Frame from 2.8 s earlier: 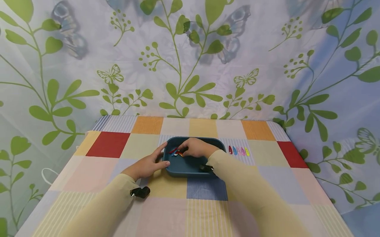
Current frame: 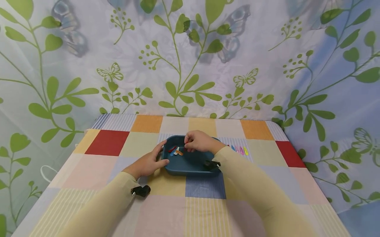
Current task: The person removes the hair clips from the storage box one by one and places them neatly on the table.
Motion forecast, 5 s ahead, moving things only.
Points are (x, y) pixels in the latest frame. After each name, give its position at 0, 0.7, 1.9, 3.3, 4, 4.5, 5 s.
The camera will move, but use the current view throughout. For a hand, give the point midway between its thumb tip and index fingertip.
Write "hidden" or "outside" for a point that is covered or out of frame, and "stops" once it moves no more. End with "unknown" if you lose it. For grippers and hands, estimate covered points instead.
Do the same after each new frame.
red hair clip: (187, 143) (198, 141) (231, 136) (254, 147) (251, 150) stops
right hand: (188, 146) (199, 140) (234, 136) (255, 147) (253, 150) stops

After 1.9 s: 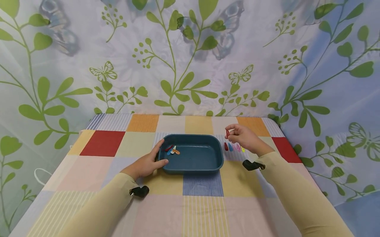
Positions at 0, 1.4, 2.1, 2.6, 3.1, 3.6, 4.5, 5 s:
red hair clip: (227, 134) (250, 144) (248, 147) stops
right hand: (230, 134) (252, 144) (250, 148) (249, 148) (249, 147) (249, 148) (251, 146) (233, 133)

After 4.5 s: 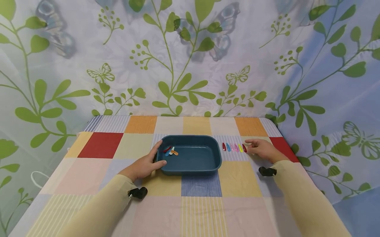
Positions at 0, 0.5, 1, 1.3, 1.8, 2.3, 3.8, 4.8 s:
orange hair clip: (175, 153) (175, 153) (175, 153) (175, 153) (175, 153) (173, 151) (176, 150) (188, 140)
right hand: (249, 146) (231, 134) (194, 138) (182, 143) (175, 151) (174, 153) (176, 151) (188, 140)

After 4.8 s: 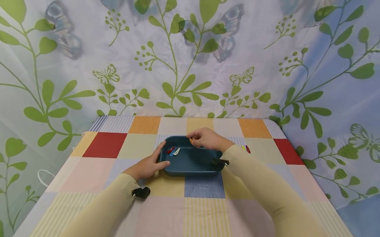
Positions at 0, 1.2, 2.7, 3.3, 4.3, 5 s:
orange hair clip: (191, 141) (242, 136) (252, 148) stops
right hand: (192, 140) (243, 135) (255, 149) stops

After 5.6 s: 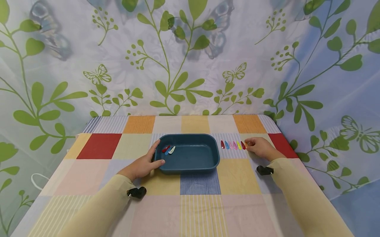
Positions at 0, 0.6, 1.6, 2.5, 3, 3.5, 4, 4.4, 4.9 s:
right hand: (249, 146) (249, 146) (245, 135) (189, 136) (180, 142) (176, 146) (175, 151) stops

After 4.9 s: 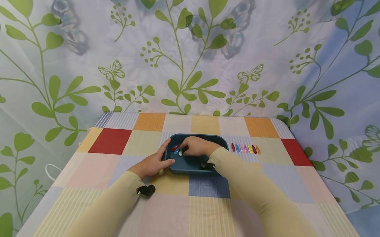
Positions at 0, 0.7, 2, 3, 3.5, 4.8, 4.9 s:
white hair clip: (180, 152) (181, 152) (184, 150) (200, 140) (228, 133) (263, 149) (264, 149)
right hand: (184, 154) (181, 154) (185, 152) (200, 140) (229, 132) (266, 149) (266, 149)

